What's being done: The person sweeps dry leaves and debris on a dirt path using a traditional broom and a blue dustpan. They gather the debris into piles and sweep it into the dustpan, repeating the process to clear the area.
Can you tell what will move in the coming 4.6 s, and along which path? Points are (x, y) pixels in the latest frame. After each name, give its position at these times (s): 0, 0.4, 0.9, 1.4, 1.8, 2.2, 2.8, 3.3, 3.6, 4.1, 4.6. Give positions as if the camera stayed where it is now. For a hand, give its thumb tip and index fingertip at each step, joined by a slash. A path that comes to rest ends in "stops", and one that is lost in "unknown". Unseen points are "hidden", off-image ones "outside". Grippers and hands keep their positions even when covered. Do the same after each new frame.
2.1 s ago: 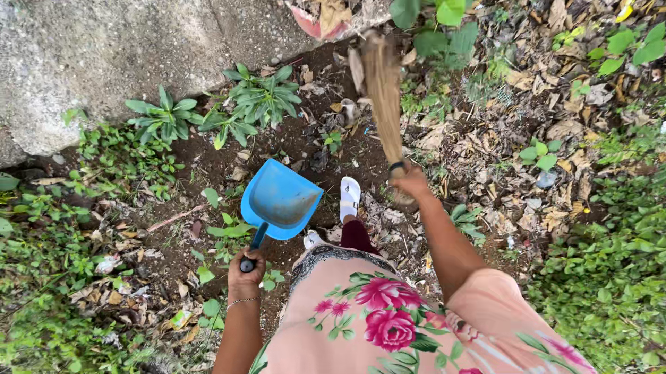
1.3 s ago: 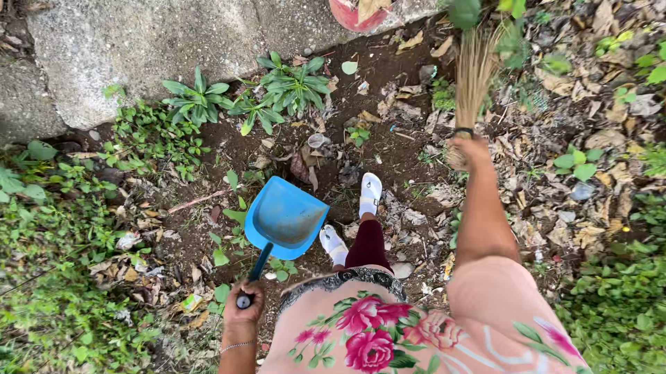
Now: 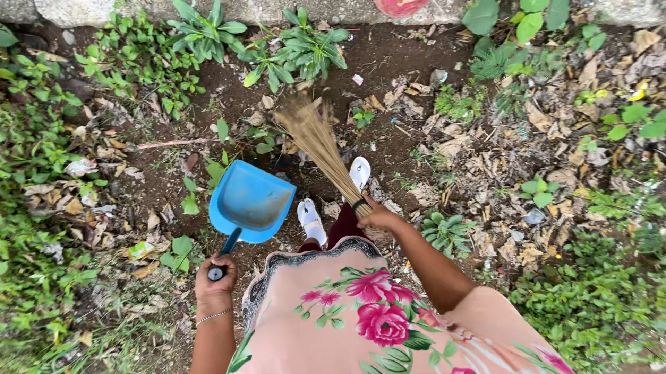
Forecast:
blue dustpan: (251, 204) (245, 212) (232, 233) (231, 237) (242, 248) (246, 270) (237, 284) (227, 317) (226, 338) (218, 340) (202, 366)
straw stick broom: (327, 158) (424, 142) (306, 169) (455, 148) (347, 198) (379, 192) (314, 245) (378, 226) (292, 290) (386, 299) (267, 331)
left hand: (214, 252)/(216, 253) (205, 263)/(204, 265) (196, 287)/(196, 289) (195, 287)/(195, 291) (204, 297)/(203, 299) (211, 320)/(211, 322) (211, 319)/(211, 319) (202, 371)/(202, 370) outside outside outside
right hand: (362, 223)/(366, 193) (459, 217)/(461, 191) (340, 223)/(340, 190) (465, 214)/(473, 192) (377, 251)/(379, 222) (458, 257)/(446, 221) (349, 298)/(347, 261) (399, 290)/(404, 263) (313, 348)/(318, 321) (397, 370)/(404, 338) outside/(323, 345)

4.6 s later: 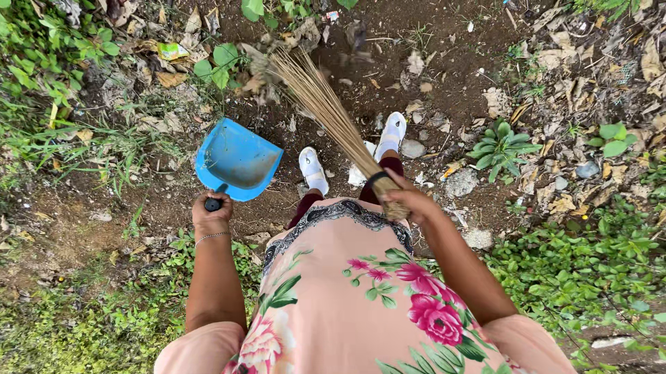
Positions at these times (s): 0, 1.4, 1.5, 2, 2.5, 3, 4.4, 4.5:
blue dustpan: (237, 161) (236, 150) (236, 152) (226, 158) (228, 166) (224, 166) (133, 159) (128, 163)
straw stick broom: (337, 130) (432, 115) (374, 125) (437, 147) (340, 194) (340, 185) (268, 169) (233, 165)
left hand: (209, 191)/(210, 190) (205, 194)/(206, 192) (203, 194)/(204, 193) (193, 192)/(192, 192) (185, 198)/(183, 199) (178, 192)/(177, 192) (89, 190)/(87, 190) (83, 190)/(81, 192)
right hand: (386, 197)/(389, 170) (412, 168)/(424, 155) (379, 177)/(397, 163) (445, 234)/(454, 204) (372, 278)/(377, 249) (328, 240)/(349, 216) (249, 227)/(273, 209) (218, 219)/(248, 202)

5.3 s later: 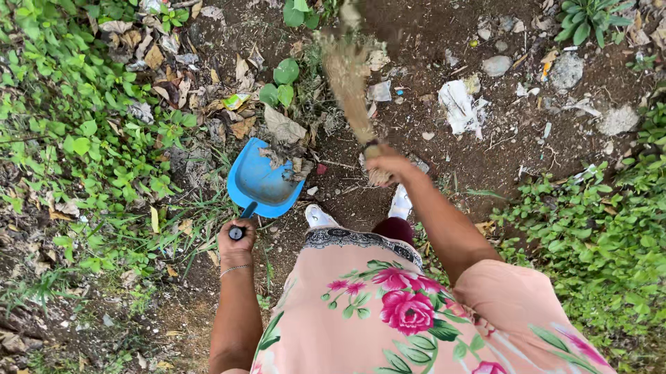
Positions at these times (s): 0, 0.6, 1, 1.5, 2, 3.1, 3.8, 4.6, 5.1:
blue dustpan: (265, 180) (263, 183) (265, 181) (260, 179) (262, 173) (217, 195) (181, 185) (182, 181) (184, 170)
straw stick broom: (356, 108) (438, 122) (392, 161) (355, 156) (392, 129) (322, 161) (205, 174) (147, 97) (249, 144)
left hand: (232, 218)/(233, 217) (241, 218)/(243, 217) (237, 224)/(240, 223) (240, 200)/(239, 201) (248, 180)/(247, 182) (200, 203)/(203, 205) (161, 208)/(163, 210) (168, 219)/(172, 221) (175, 181)/(174, 183)
right hand: (369, 170)/(377, 144) (454, 209)/(462, 182) (466, 241)/(457, 207) (421, 223)/(412, 198) (436, 203)/(435, 170) (370, 208)/(369, 187) (309, 269)/(311, 219) (221, 170)/(229, 134) (286, 209)/(296, 180)

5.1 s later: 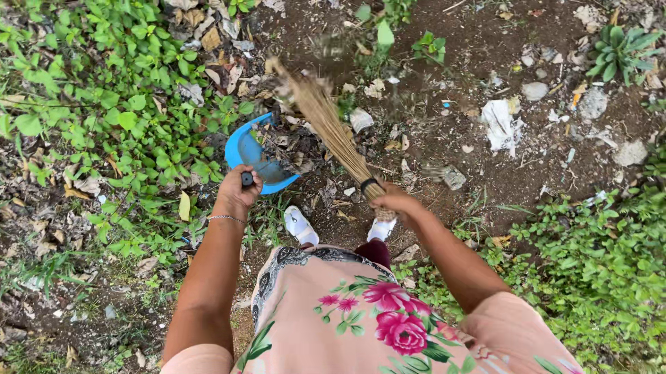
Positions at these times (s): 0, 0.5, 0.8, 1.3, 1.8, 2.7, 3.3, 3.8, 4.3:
blue dustpan: (258, 158) (263, 161) (264, 162) (268, 163) (268, 157) (262, 175) (250, 178) (248, 148) (247, 138)
straw stick broom: (336, 137) (434, 128) (363, 169) (394, 169) (448, 196) (365, 131) (368, 91) (294, 1) outside
left hand: (249, 169)/(246, 171) (247, 185)/(245, 186) (250, 189)/(249, 190) (257, 184)/(256, 185) (247, 187)/(247, 190) (237, 205)/(238, 206) (230, 206)/(230, 207) (239, 178)/(237, 179) (264, 189)/(266, 191)
right hand: (372, 205)/(376, 177) (455, 208)/(461, 181) (410, 245)/(411, 214) (401, 237)/(409, 212) (466, 293)/(478, 260) (375, 203)/(387, 177) (418, 210)/(402, 191) (375, 77)/(363, 67) outside

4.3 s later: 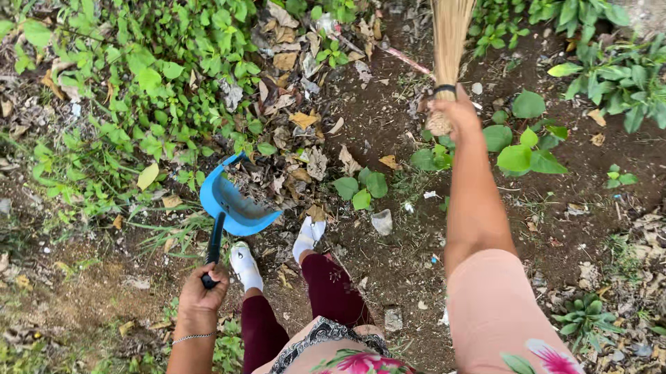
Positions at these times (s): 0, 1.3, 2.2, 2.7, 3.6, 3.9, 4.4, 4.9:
blue dustpan: (236, 201) (233, 220) (230, 227) (232, 225) (235, 220) (234, 225) (235, 228) (210, 242)
straw stick broom: (448, 54) (379, 188) (379, 191) (314, 129) (346, 131) (367, 206) (362, 131) (324, 249)
left hand: (212, 264)/(213, 265) (205, 278)/(212, 275) (201, 264)/(205, 262) (205, 274)/(207, 272) (205, 267)/(210, 266) (200, 258)/(202, 259) (177, 260)/(177, 260) (140, 255)/(138, 256)
right hand: (427, 110)/(445, 88) (443, 278)/(441, 224) (472, 276)/(461, 221) (349, 218)/(351, 170) (363, 224)/(376, 182) (445, 305)/(439, 251) (361, 211)/(375, 173) outside/(381, 320)

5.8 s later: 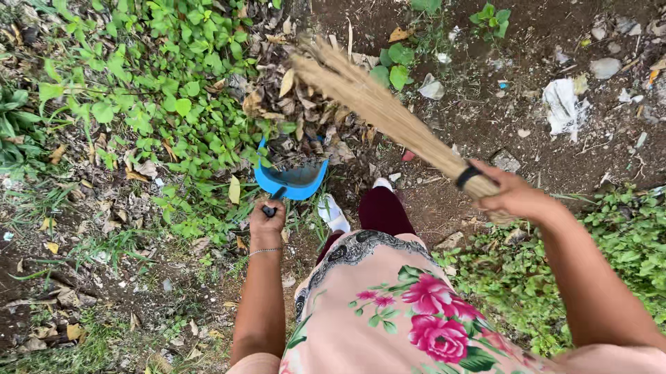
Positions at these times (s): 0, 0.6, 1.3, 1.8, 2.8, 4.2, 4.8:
blue dustpan: (289, 175) (295, 176) (309, 194) (291, 199) (276, 199) (274, 196) (269, 205)
straw stick broom: (395, 123) (343, 138) (426, 197) (360, 187) (368, 189) (381, 151) (319, 232)
left hand: (265, 200)/(267, 197) (278, 200)/(278, 200) (271, 215)/(269, 217) (269, 211)/(271, 213) (252, 216)/(252, 217) (244, 223)/(246, 224) (249, 233)/(251, 232)
right hand: (475, 206)/(469, 159) (383, 228)/(379, 187) (494, 295)/(487, 243) (376, 275)/(382, 236) (387, 284)/(392, 261) (395, 221)/(400, 181) (366, 325)/(361, 275)

